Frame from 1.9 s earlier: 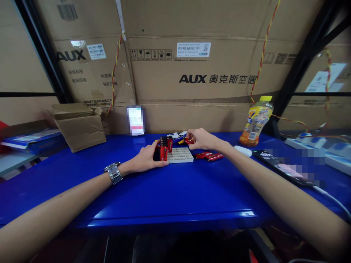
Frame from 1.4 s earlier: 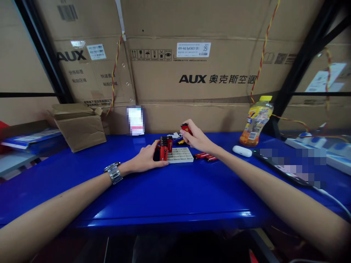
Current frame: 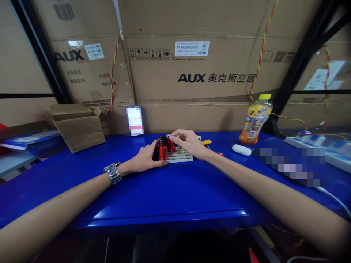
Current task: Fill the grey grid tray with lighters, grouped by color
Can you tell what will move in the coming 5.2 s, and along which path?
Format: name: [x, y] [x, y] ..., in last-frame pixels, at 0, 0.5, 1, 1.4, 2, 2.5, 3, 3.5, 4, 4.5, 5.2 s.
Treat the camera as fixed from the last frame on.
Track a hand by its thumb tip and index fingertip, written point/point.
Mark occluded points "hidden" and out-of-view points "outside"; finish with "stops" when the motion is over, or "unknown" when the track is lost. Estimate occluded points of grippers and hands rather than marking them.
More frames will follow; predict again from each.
red lighters, second pair: [202, 154] [202, 154] [197, 150] [186, 131] [188, 137] [187, 135] [170, 149] stops
red lighters, third pair: [220, 154] [220, 154] [220, 154] [220, 154] [220, 154] [220, 154] [220, 154] [220, 154] [220, 154] [211, 156] [182, 142]
right hand: [170, 137]/[170, 141] [182, 144]/[181, 144] [201, 153]/[196, 151] [182, 134]/[187, 135] [185, 125]/[187, 137] [184, 124]/[183, 133] [171, 139]/[172, 140] [170, 141]/[172, 140] [181, 143]/[181, 139] [211, 157]/[205, 156] [180, 145]/[169, 139]

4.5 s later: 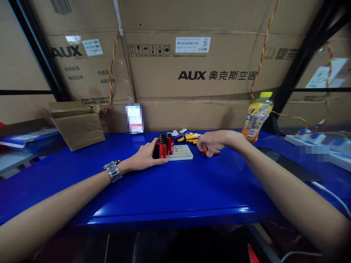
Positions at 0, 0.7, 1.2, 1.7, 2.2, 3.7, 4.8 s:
red lighters, third pair: [211, 153] [183, 139] [182, 133] [189, 127] [189, 132] [170, 149] [171, 149]
right hand: [211, 154]/[205, 154] [180, 143]/[169, 137] [178, 135]/[179, 138] [179, 124]/[185, 133] [188, 120]/[188, 134] [170, 147]/[175, 145] [188, 139]/[190, 137]

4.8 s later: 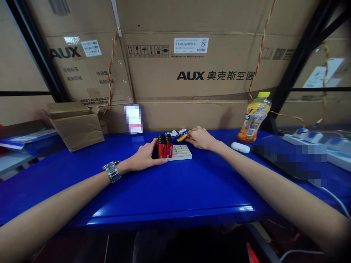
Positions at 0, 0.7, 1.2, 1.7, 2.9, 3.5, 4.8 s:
yellow lighters, first pair: [190, 139] [185, 130] [189, 134] [189, 133] [174, 139] stops
yellow lighters, second pair: hidden [202, 152] [202, 152] [202, 152] [202, 152] [201, 151] [189, 130]
right hand: [187, 139]/[189, 137] [179, 130]/[185, 135] [185, 122]/[191, 136] [187, 123]/[189, 135] [174, 140]/[174, 142] [193, 148]/[200, 148] [184, 122]/[181, 130]

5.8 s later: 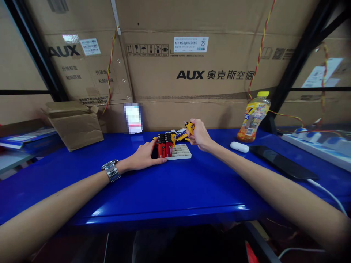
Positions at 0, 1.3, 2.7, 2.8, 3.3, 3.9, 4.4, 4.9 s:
yellow lighters, third pair: hidden hidden [190, 140] [191, 139] [190, 124] [193, 125] [191, 127] [182, 143]

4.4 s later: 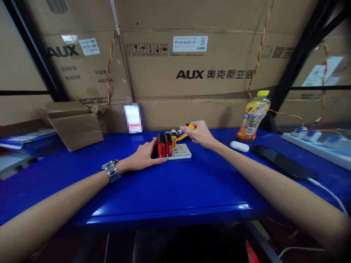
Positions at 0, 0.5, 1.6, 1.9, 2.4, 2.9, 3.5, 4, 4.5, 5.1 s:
yellow lighters, third pair: [191, 127] [182, 143] [174, 144] [175, 143] [175, 143] [175, 143] [175, 143] [175, 143] [175, 143] hidden
yellow lighters, fourth pair: [183, 137] [183, 137] [183, 137] [183, 137] [185, 140] [185, 132] [194, 127] [191, 128] [180, 135] [175, 145]
right hand: [180, 127]/[191, 133] [175, 135]/[181, 136] [176, 138]/[174, 136] [186, 136]/[178, 134] [186, 142]/[181, 138] [187, 137]/[186, 133] [191, 115]/[193, 130] [192, 117]/[191, 131] [177, 126]/[182, 134] [175, 144]/[178, 138]

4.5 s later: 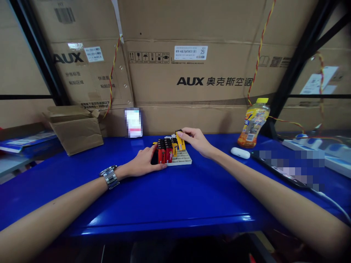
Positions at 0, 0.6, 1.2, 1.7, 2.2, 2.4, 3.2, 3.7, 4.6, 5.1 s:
grey grid tray: [175, 159] [175, 159] [174, 160] [184, 154] [175, 152] [172, 152] stops
yellow lighters, fourth pair: [180, 141] [176, 152] [172, 145] stops
single yellow lighter: [155, 143] [155, 143] [155, 143] [159, 145] [165, 162] [171, 158] [189, 133] [194, 134] [177, 143] [165, 156]
left hand: [168, 165]/[163, 147] [168, 165]/[163, 148] [151, 156]/[154, 138] [155, 147]/[156, 147] [154, 160]/[159, 160] [162, 156]/[164, 153] [155, 151]/[154, 146] [158, 155]/[158, 150] stops
right hand: [178, 133]/[183, 140] [175, 150]/[178, 144] [182, 167]/[173, 141] [192, 161]/[182, 138] [180, 155]/[178, 138] [179, 143]/[183, 138] [184, 135]/[187, 132] [195, 123]/[193, 137] [174, 136]/[176, 139] [175, 147]/[173, 145]

